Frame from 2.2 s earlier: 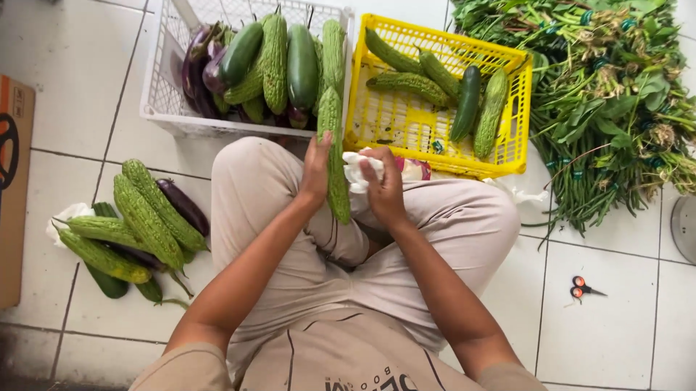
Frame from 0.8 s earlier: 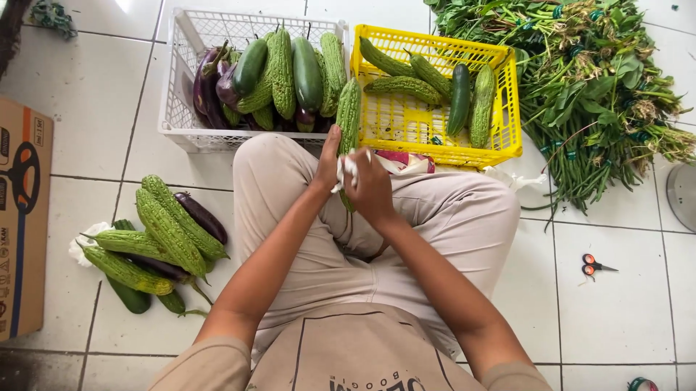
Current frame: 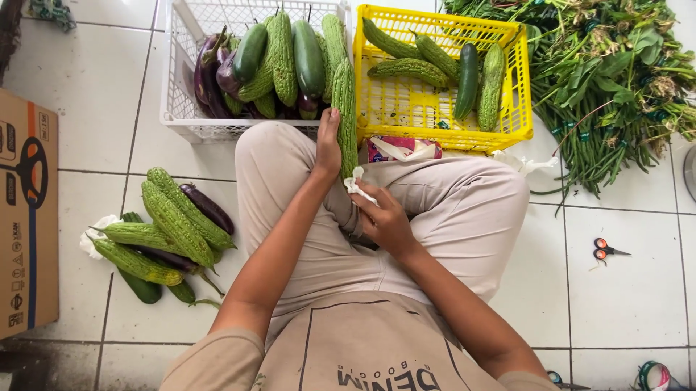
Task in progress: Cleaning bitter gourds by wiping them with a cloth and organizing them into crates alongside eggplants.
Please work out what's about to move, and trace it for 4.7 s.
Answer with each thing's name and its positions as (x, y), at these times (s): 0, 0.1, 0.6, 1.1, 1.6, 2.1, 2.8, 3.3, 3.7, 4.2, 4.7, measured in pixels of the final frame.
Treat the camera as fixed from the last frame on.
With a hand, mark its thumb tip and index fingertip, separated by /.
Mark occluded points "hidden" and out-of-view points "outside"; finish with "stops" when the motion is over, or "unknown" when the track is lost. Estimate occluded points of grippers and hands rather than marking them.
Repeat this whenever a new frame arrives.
green bitter gourd: (346, 122) (350, 126) (345, 124) (348, 119) (348, 127) (373, 134) (378, 133) (380, 121) (383, 132) (364, 120) (374, 131)
crumpled white wiping cloth: (358, 187) (369, 192) (341, 140) (359, 194) (373, 198) (372, 197) (369, 202) (377, 190) (412, 159) (352, 187) (397, 82)
left hand: (337, 109)/(332, 102) (339, 112)/(335, 103) (333, 121)/(347, 108) (335, 115)/(347, 108) (336, 111)/(363, 130) (387, 144)/(374, 119) (399, 158)/(378, 117) (391, 159)/(370, 111) (382, 149)/(379, 125) (343, 117)/(369, 111) (358, 128)/(381, 142)
right hand: (357, 201)/(347, 196) (357, 199)/(356, 190) (345, 144)/(347, 117) (357, 204)/(354, 191) (391, 184)/(375, 181) (352, 198)/(352, 192) (357, 192)/(357, 198) (362, 190)/(362, 208) (424, 161)/(408, 149) (347, 190)/(361, 187) (395, 76)/(404, 84)

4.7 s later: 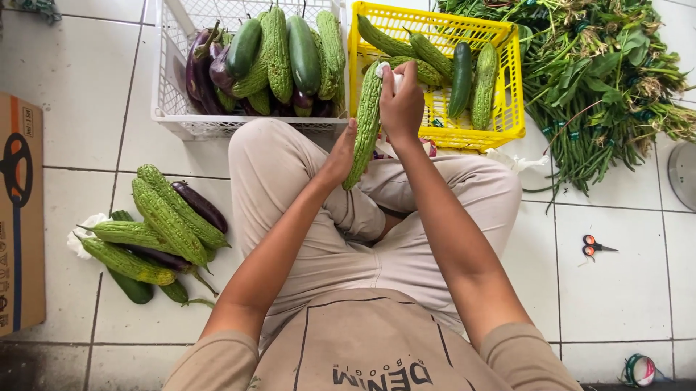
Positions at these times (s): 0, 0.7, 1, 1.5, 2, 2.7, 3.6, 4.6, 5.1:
green bitter gourd: (367, 125) (384, 121) (375, 122) (389, 133) (392, 148) (389, 140) (357, 118) (344, 118) (346, 118)
crumpled white wiping cloth: (388, 75) (411, 62) (400, 81) (425, 79) (447, 105) (435, 113) (360, 169) (362, 141) (381, 157)
left hand: (350, 121)/(373, 136) (373, 136)/(377, 115) (380, 140)/(379, 115) (389, 161)/(380, 127) (389, 173)/(385, 141) (388, 169)/(378, 137) (363, 134)/(356, 115) (329, 105)/(331, 95) (379, 119)/(340, 99)
right hand: (386, 69)/(396, 77) (403, 53)/(414, 51) (390, 88)/(414, 66) (429, 63)/(408, 68) (448, 102)/(414, 116) (433, 102)/(413, 109) (358, 181)/(369, 135) (342, 152)/(349, 140) (364, 164)/(364, 183)

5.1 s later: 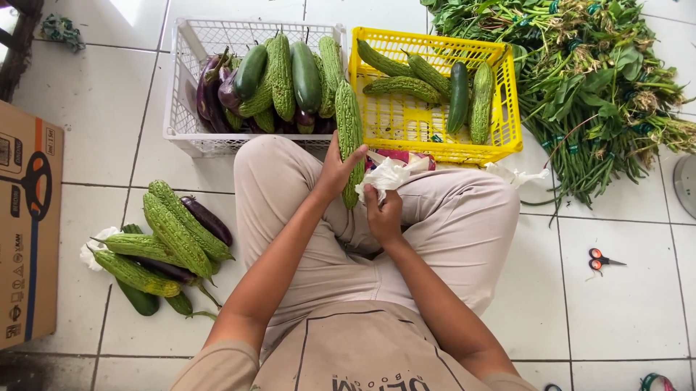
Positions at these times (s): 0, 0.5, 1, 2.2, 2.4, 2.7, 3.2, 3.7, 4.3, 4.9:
green bitter gourd: (350, 141) (351, 143) (375, 148) (367, 143) (364, 148) (354, 154) (355, 163) (352, 165) (351, 165) (337, 166)
crumpled white wiping cloth: (383, 178) (378, 180) (385, 187) (365, 204) (366, 196) (378, 189) (376, 189) (365, 205) (360, 210) (382, 198)
left hand: (380, 143)/(346, 124) (387, 161)/(344, 126) (396, 188)/(373, 139) (382, 155)/(362, 128) (386, 165)/(361, 129) (383, 167)/(356, 136) (377, 159)/(369, 155) (371, 165)/(360, 157) (367, 157)/(363, 162) (349, 151)/(345, 157)
right hand: (366, 185)/(366, 203) (380, 182)/(393, 163) (391, 172)/(390, 166) (361, 207)/(362, 191) (358, 197)/(364, 194) (363, 196)/(377, 180) (364, 197)/(379, 183) (359, 212)/(365, 207) (359, 212)/(360, 206) (383, 199)/(377, 196)

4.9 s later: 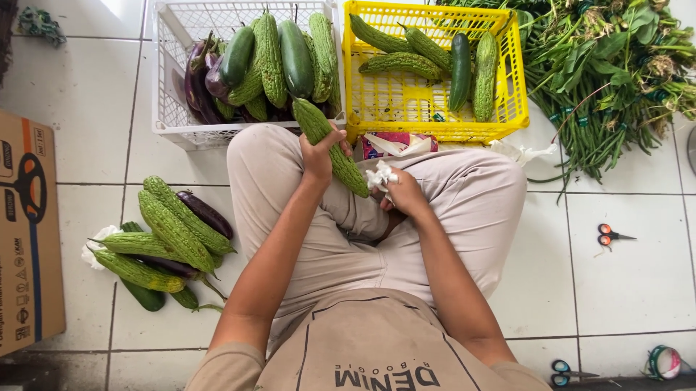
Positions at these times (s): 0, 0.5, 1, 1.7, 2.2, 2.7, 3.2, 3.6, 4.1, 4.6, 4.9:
green bitter gourd: (331, 148) (361, 157) (399, 166) (390, 160) (384, 167) (383, 163) (388, 171) (387, 177) (404, 171) (395, 166) (394, 177)
crumpled white wiping cloth: (381, 178) (379, 123) (438, 147) (411, 139) (389, 150) (386, 140) (394, 155) (381, 166) (422, 141) (391, 153) (392, 160)
left hand: (342, 131)/(338, 138) (381, 163)/(375, 154) (392, 192)/(388, 164) (393, 189)/(379, 173) (389, 192)/(377, 173) (390, 193)/(382, 175) (394, 200)/(381, 183) (394, 206)/(392, 166) (387, 201)/(378, 186) (391, 198)/(387, 166) (399, 205)/(394, 170)
right hand: (382, 179)/(376, 176) (371, 120)/(368, 99) (427, 155)/(433, 145) (412, 147)/(411, 152) (413, 147)/(393, 142) (413, 117)/(387, 135) (406, 144)/(388, 152) (400, 153)/(403, 157) (451, 124)/(421, 144) (415, 140)/(401, 150) (410, 141)/(390, 154)

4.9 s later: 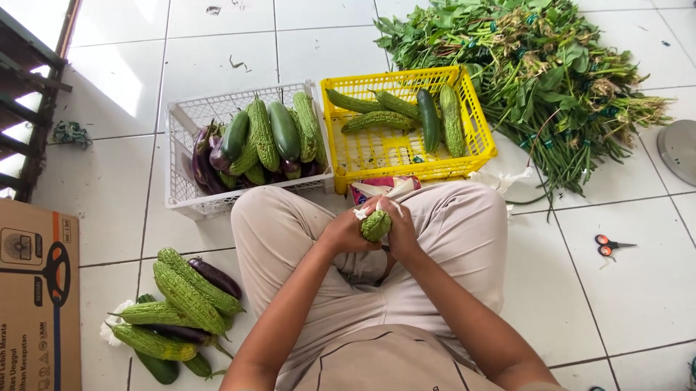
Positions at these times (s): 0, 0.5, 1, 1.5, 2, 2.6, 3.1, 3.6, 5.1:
green bitter gourd: (375, 226) (376, 218) (380, 220) (380, 218) (374, 222) (369, 224) (367, 226) (367, 229) (356, 203)
crumpled white wiping cloth: (370, 211) (387, 200) (381, 203) (377, 204) (366, 211) (358, 214) (357, 217) (356, 219) (369, 207)
left hand: (385, 251)/(377, 220) (379, 243)/(374, 215) (380, 245)/(375, 218) (383, 244)/(373, 221) (381, 244)/(371, 225) (376, 246)/(367, 223) (377, 245)/(366, 225) (376, 247)/(365, 228) (357, 196)/(351, 193)
right hand: (381, 193)/(368, 206) (389, 183)/(381, 202) (390, 189)/(383, 197) (379, 193)/(368, 202) (377, 201)/(365, 208) (368, 200)/(362, 213) (362, 197)/(358, 213) (362, 199)/(358, 215) (367, 218)/(363, 208)

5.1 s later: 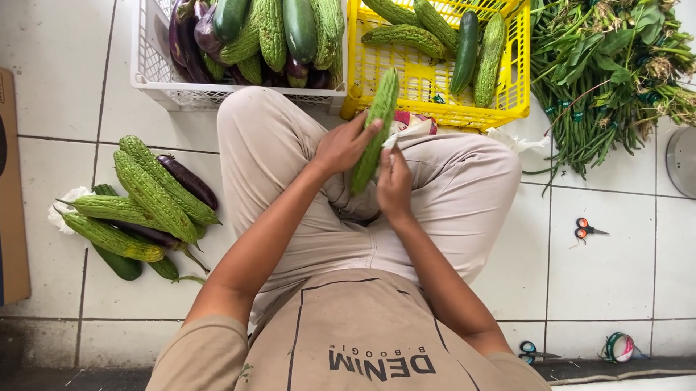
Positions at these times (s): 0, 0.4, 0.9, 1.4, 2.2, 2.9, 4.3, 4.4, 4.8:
green bitter gourd: (376, 130) (360, 117) (353, 106) (357, 120) (357, 117) (354, 112) (351, 128) (358, 130) (354, 110)
crumpled white wiping cloth: (391, 139) (352, 135) (347, 133) (368, 80) (377, 110) (353, 115) (358, 71) (396, 95) (419, 128)
left hand: (382, 122)/(369, 116) (349, 102)/(360, 99) (345, 94)/(361, 88) (352, 106)/(358, 92) (351, 111)/(367, 101) (346, 116)/(363, 119) (341, 103)/(362, 116) (360, 109)/(362, 107) (338, 100)/(358, 96)
right hand: (388, 152)/(383, 137) (358, 146)/(362, 113) (341, 151)/(339, 121) (382, 58)/(376, 41) (360, 121)/(378, 91) (346, 137)/(349, 101) (369, 68)/(356, 56) (400, 83)/(389, 75) (428, 119)/(426, 108)

